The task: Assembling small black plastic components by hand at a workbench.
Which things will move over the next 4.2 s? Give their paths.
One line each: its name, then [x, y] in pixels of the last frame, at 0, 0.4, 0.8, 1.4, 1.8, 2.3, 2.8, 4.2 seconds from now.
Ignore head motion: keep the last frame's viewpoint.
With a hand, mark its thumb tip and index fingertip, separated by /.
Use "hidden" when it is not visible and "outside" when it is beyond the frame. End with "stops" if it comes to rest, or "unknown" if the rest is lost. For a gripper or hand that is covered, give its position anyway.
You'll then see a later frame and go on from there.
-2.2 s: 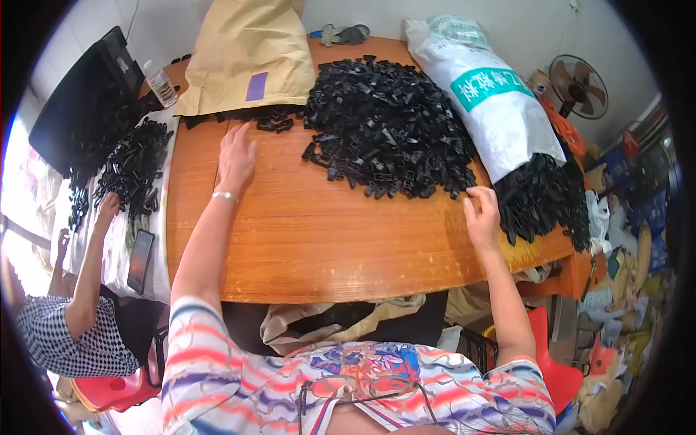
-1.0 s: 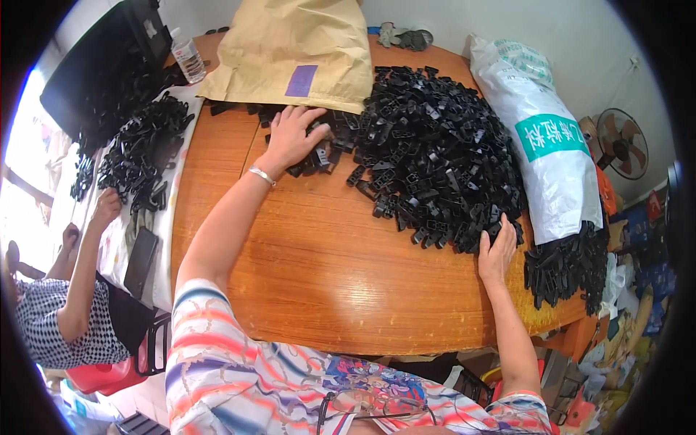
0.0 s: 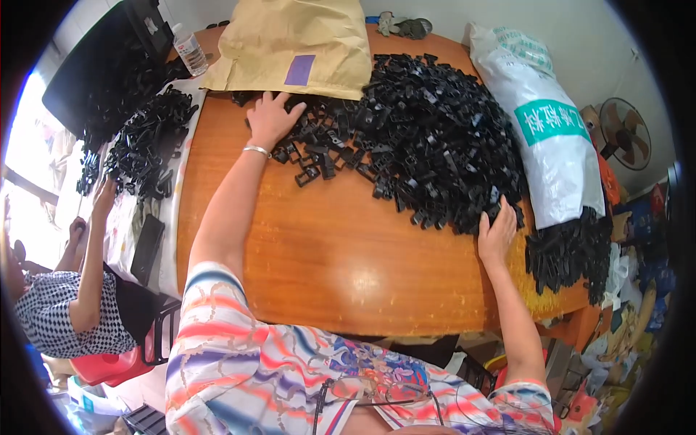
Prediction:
bunch of black plastic frames: [304, 147] [325, 181] stops
black plastic buckle frame: hidden hidden [313, 220] [323, 245] [373, 277] [366, 279] [363, 300] hidden
black plastic buckle lever: hidden hidden [467, 202] [437, 248] [386, 276] [391, 286] [377, 299] hidden
left hand: [303, 107]/[290, 93] [314, 151]/[313, 130] [309, 225]/[314, 212] [323, 253]/[323, 236] [368, 282]/[371, 265] [357, 280]/[364, 266] [353, 275]/[372, 278] [348, 277]/[354, 267]
right hand: [485, 213]/[505, 196] [478, 202]/[499, 188] [462, 207]/[472, 191] [424, 252]/[430, 246] [377, 285]/[386, 271] [382, 299]/[390, 283] [382, 306]/[376, 299] [441, 239]/[452, 230]

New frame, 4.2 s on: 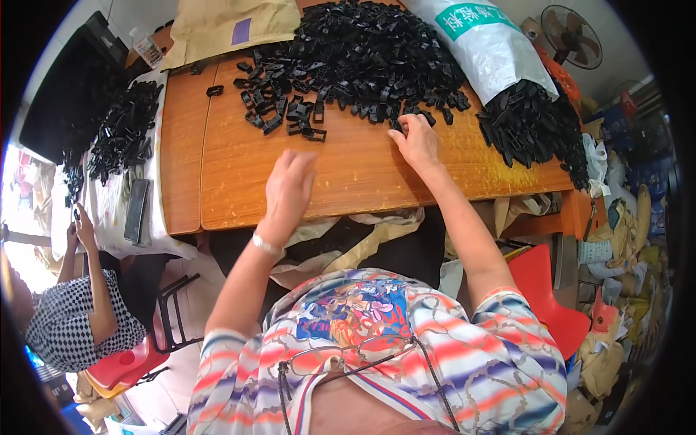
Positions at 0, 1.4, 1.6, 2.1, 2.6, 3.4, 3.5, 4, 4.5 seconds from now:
black plastic buckle frame: [314, 135] [325, 156] [323, 162] [330, 175] [279, 156] [291, 159] [287, 165] [298, 172] [314, 185]
black plastic buckle lever: [398, 126] [339, 158] [337, 164] [334, 177] [280, 156] [292, 159] [288, 164] [298, 172] [315, 185]
black plastic buckle frame: hidden [297, 125] [297, 125] [297, 125] [297, 125] [298, 133] [295, 137] [315, 151] [324, 168]
black plastic buckle lever: hidden hidden hidden hidden [389, 108] [379, 152] [378, 153] [337, 154] [336, 163]
left hand: [311, 171]/[313, 159] [330, 166]/[328, 147] [332, 169]/[329, 149] [337, 178]/[336, 167] [294, 147]/[294, 145] [291, 133]/[294, 131] [286, 137]/[291, 131] [298, 143]/[310, 139] [321, 157]/[329, 156]
right hand: [393, 131]/[401, 121] [338, 168]/[339, 154] [339, 171]/[341, 158] [338, 187]/[344, 176] [384, 113]/[391, 99] [377, 147]/[378, 141] [378, 155]/[377, 145] [342, 160]/[337, 145] [341, 165]/[332, 156]

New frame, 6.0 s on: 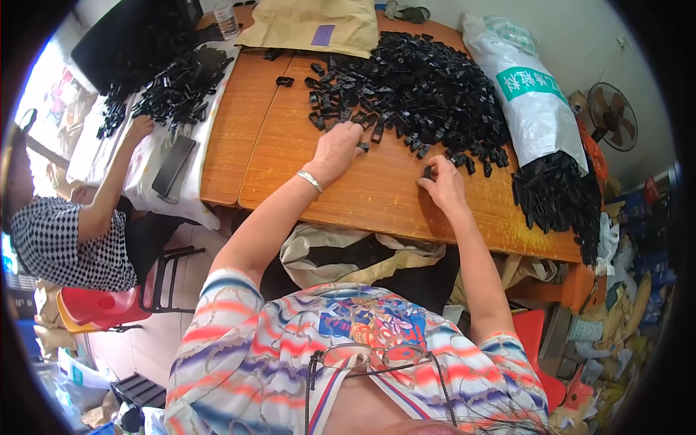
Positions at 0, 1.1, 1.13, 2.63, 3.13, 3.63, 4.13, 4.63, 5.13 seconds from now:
black plastic buckle frame: [362, 147] [369, 174] [368, 174] [352, 168] stops
black plastic buckle lever: [428, 172] [380, 179] [380, 179] [352, 169] stops
left hand: [360, 147]/[356, 139] [369, 182]/[371, 163] [369, 183]/[371, 164] [187, 160]/[167, 138] [186, 158]/[167, 130] [254, 171]/[252, 162] [262, 175]/[262, 169] [298, 149]/[299, 138] [341, 133]/[334, 128]
right hand: [420, 181]/[430, 166] [378, 187]/[382, 171] [377, 188]/[382, 172] [416, 177]/[419, 175] [417, 177]/[419, 175] [417, 177]/[420, 176] [417, 177]/[420, 175] [416, 177]/[418, 176] [416, 150]/[421, 143]

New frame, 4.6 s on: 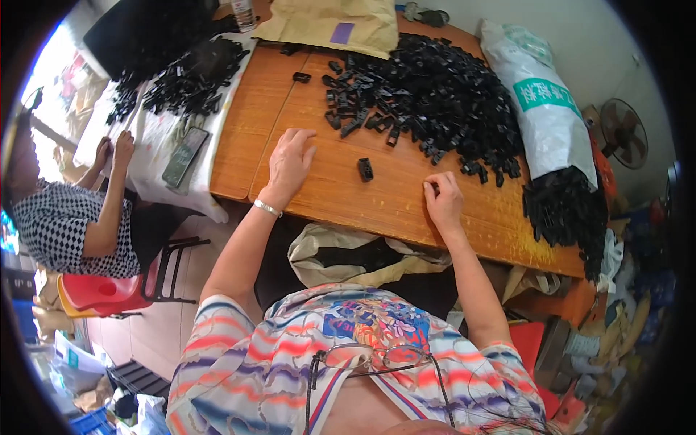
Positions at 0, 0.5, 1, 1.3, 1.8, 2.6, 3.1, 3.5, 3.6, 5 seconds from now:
black plastic buckle frame: [350, 128] [357, 126] [349, 132] [372, 148] [374, 155] [359, 171] hidden hidden hidden [350, 166]
black plastic buckle lever: hidden [434, 153] [421, 170] [391, 159] [385, 160] [359, 173] hidden hidden hidden [350, 167]
black plastic buckle frame: [393, 137] [393, 137] [393, 137] [393, 137] [393, 137] [393, 137] [395, 130] [396, 144] [397, 143] [394, 179]
black plastic buckle lever: hidden hidden hidden hidden hidden [427, 152] [420, 168] [424, 195] [427, 197] [405, 184]
left hand: [312, 148]/[313, 136] [356, 134]/[350, 128] [349, 141]/[346, 127] [369, 153]/[368, 138] [372, 163]/[372, 147] [363, 169]/[357, 163] [396, 142]/[383, 131] [390, 146]/[384, 137] [391, 148]/[385, 139] [396, 183]/[399, 173]
right hand: [428, 183]/[431, 182] [430, 156]/[435, 149] [421, 172]/[420, 161] [392, 158]/[391, 155] [383, 169]/[387, 151] [422, 164]/[424, 153] [420, 168]/[427, 163] [432, 179]/[437, 182] [440, 184]/[439, 181] [402, 190]/[408, 180]

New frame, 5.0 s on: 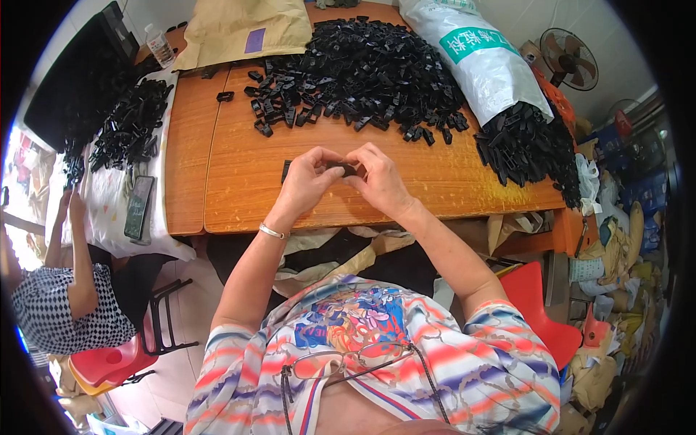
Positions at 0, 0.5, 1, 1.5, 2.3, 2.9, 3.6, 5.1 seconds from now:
black plastic buckle frame: [335, 167] [329, 190] [314, 190] stops
black plastic buckle lever: [348, 170] [332, 190] [314, 190] stops
black plastic buckle frame: [263, 128] [263, 128] [269, 128] [281, 134] [332, 168] [332, 174] [332, 183] hidden
black plastic buckle lever: hidden [362, 126] [355, 136] [353, 151] [345, 168] [344, 174] [335, 183] hidden
black plastic buckle lever: hidden hidden hidden hidden hidden hidden [382, 124] [336, 159]
left hand: [339, 171]/[339, 160] [325, 175]/[323, 167] [262, 132]/[264, 125] [277, 131]/[276, 128] [325, 147]/[336, 155] [328, 154]/[335, 163] [329, 170]/[325, 163] [325, 165]/[327, 148]
right hand: [347, 176]/[349, 164] [367, 133]/[363, 123] [358, 141]/[356, 131] [349, 158]/[354, 148] [350, 173]/[344, 160] [350, 178]/[346, 166] [379, 137]/[383, 127] [333, 163]/[331, 150]

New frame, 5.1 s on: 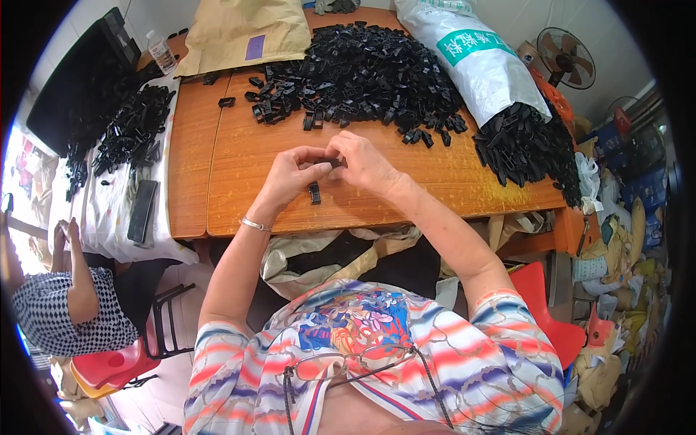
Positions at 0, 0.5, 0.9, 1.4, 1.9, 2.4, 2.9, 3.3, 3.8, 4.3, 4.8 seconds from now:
black plastic buckle frame: [324, 162] [323, 175] [298, 164] [298, 164] [298, 164] hidden hidden hidden hidden hidden hidden
black plastic buckle lever: [337, 163] [335, 177] [298, 165] [298, 165] [298, 165] hidden hidden hidden hidden hidden hidden
black plastic buckle frame: hidden hidden hidden [309, 122] [303, 128] [325, 135] [326, 135] [326, 140] [327, 142] [329, 146] [329, 148]
black plastic buckle lever: hidden hidden [405, 135] [394, 137] [375, 141] [338, 135] [336, 142] [337, 146] [338, 149] stops
left hand: [327, 168]/[328, 152] [326, 177]/[329, 171] [311, 132]/[305, 127] [312, 126]/[306, 112] [304, 134]/[304, 118] [322, 140]/[320, 123] [330, 145]/[323, 126] [331, 149]/[323, 131] [333, 152]/[324, 134] [334, 155]/[329, 134] [335, 158]/[330, 137]
right hand: [334, 167]/[333, 154] [332, 185]/[341, 173] [414, 137]/[410, 133] [404, 136]/[399, 131] [375, 144]/[376, 136] [343, 139]/[340, 126] [348, 144]/[342, 134] [349, 148]/[343, 140] [351, 151]/[344, 141] [342, 156]/[346, 146] [344, 158]/[347, 149]

